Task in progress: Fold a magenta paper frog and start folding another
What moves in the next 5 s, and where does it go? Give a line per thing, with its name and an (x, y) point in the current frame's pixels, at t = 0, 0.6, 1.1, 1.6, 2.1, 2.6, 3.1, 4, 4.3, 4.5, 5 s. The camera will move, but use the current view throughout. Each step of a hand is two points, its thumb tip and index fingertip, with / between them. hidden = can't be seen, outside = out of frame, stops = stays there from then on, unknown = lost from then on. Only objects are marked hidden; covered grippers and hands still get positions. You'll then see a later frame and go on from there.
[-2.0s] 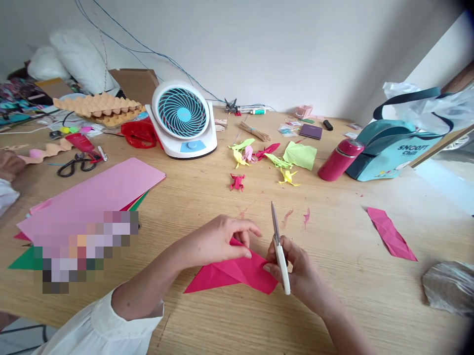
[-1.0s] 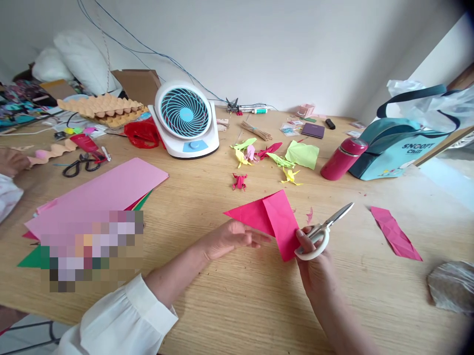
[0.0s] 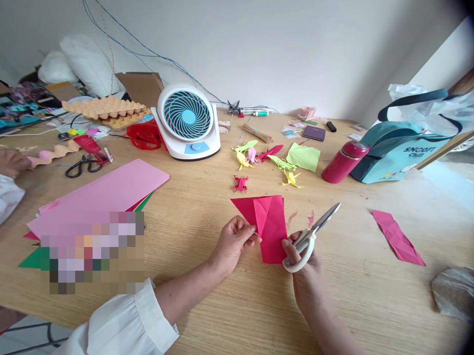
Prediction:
magenta folded paper sheet: (266, 222) (260, 225) (232, 203) (230, 203) (237, 207) (239, 207) (236, 208) (236, 207) stops
white-handled scissors: (307, 240) (301, 239) (272, 261) (260, 268) (266, 262) stops
left hand: (260, 227)/(244, 232) (264, 230)/(262, 237) (223, 197)/(230, 194) (220, 198)/(227, 196) (228, 203)/(235, 201) (240, 209)/(243, 206) (243, 212)/(245, 209) (243, 211)/(243, 205) stops
right hand: (284, 240)/(291, 241) (280, 243)/(285, 241) (280, 269)/(255, 273) (268, 278)/(246, 291) (275, 266)/(249, 281) (274, 261)/(249, 274) (276, 263)/(251, 278) unknown

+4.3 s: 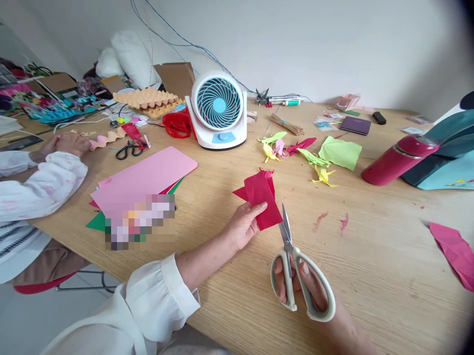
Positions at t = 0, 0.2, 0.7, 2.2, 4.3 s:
left hand: (269, 204)/(270, 197) (269, 204)/(270, 198) (268, 202)/(269, 195) (264, 198)/(264, 190) (273, 205)/(271, 198)

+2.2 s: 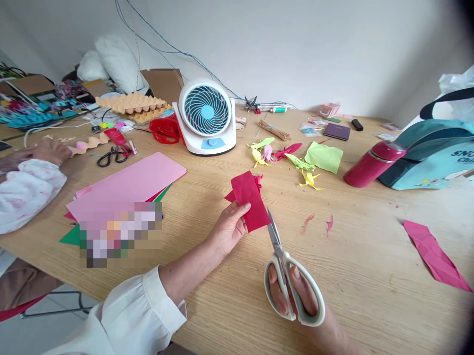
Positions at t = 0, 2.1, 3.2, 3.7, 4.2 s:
left hand: (253, 204)/(252, 196) (261, 211)/(259, 203) (250, 203)/(253, 199) (248, 201)/(250, 197) (245, 200)/(249, 197)

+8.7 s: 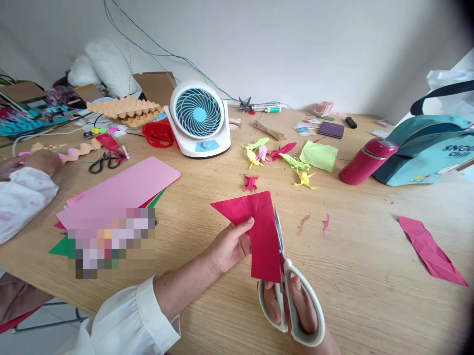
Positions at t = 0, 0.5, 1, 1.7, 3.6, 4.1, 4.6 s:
magenta folded paper sheet: (258, 223) (258, 223) (258, 222) (242, 207) (263, 233) (265, 234) (266, 236)
white-handled scissors: (285, 273) (287, 272) (287, 271) (274, 271) (287, 266) (289, 266) (291, 266)
left hand: (255, 220)/(263, 219) (255, 219)/(262, 217) (255, 218)/(261, 216) (238, 205)/(249, 203) (259, 229)/(268, 227) (262, 231)/(267, 227) (264, 233)/(268, 228)
right hand: (292, 277)/(267, 289) (296, 278)/(269, 290) (294, 275)/(270, 289) (285, 284)/(258, 291) (279, 281)/(272, 264) unknown

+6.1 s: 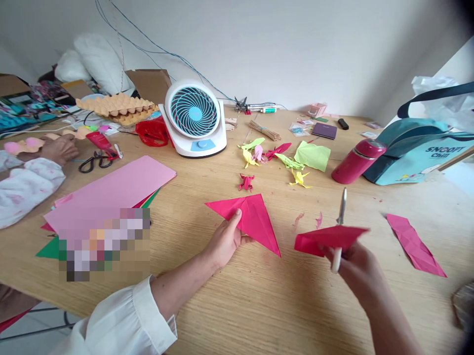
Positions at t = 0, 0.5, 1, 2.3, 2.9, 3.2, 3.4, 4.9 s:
magenta folded paper sheet: (250, 218) (249, 216) (249, 216) (274, 227) (264, 231) (260, 234) (261, 235) (268, 248)
white-handled scissors: (339, 237) (413, 236) (420, 234) (401, 243) stops
magenta paper offcut strip: (330, 239) (388, 231) (398, 228) stops
left hand: (244, 209)/(252, 209) (242, 209)/(248, 207) (240, 209)/(249, 212) (246, 219)/(231, 233) (246, 239)/(240, 240) (248, 240)/(243, 240) (249, 240)/(251, 232) (251, 248)/(260, 251)
right hand: (320, 249)/(323, 244) (397, 246)/(409, 252) (408, 242)/(427, 251) (286, 250)/(294, 262) (290, 252)/(298, 264) (287, 256)/(293, 264) (286, 254)/(280, 240) (283, 256)/(276, 240)

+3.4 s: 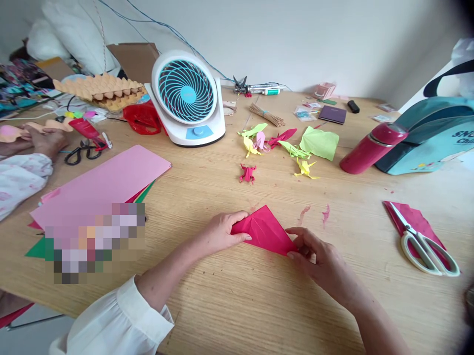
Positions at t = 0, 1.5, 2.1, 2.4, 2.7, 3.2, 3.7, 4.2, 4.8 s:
magenta folded paper sheet: (264, 231) (272, 246) (265, 250) (265, 251) (264, 250) (264, 252) (260, 254) stops
left hand: (251, 237)/(253, 228) (253, 246)/(263, 250) (256, 271)/(269, 253) (258, 284)/(271, 255) (258, 282)/(269, 257) (260, 256)/(267, 258) (256, 245)/(256, 251) (252, 243)/(247, 249) (246, 244)/(242, 252)
right hand: (291, 251)/(284, 236) (288, 254)/(280, 238) (287, 256)/(275, 242) (288, 256)/(275, 242) (289, 255)/(276, 244) (286, 261)/(274, 245) (286, 257)/(278, 255) (293, 254)/(287, 255) (298, 254)/(295, 260)

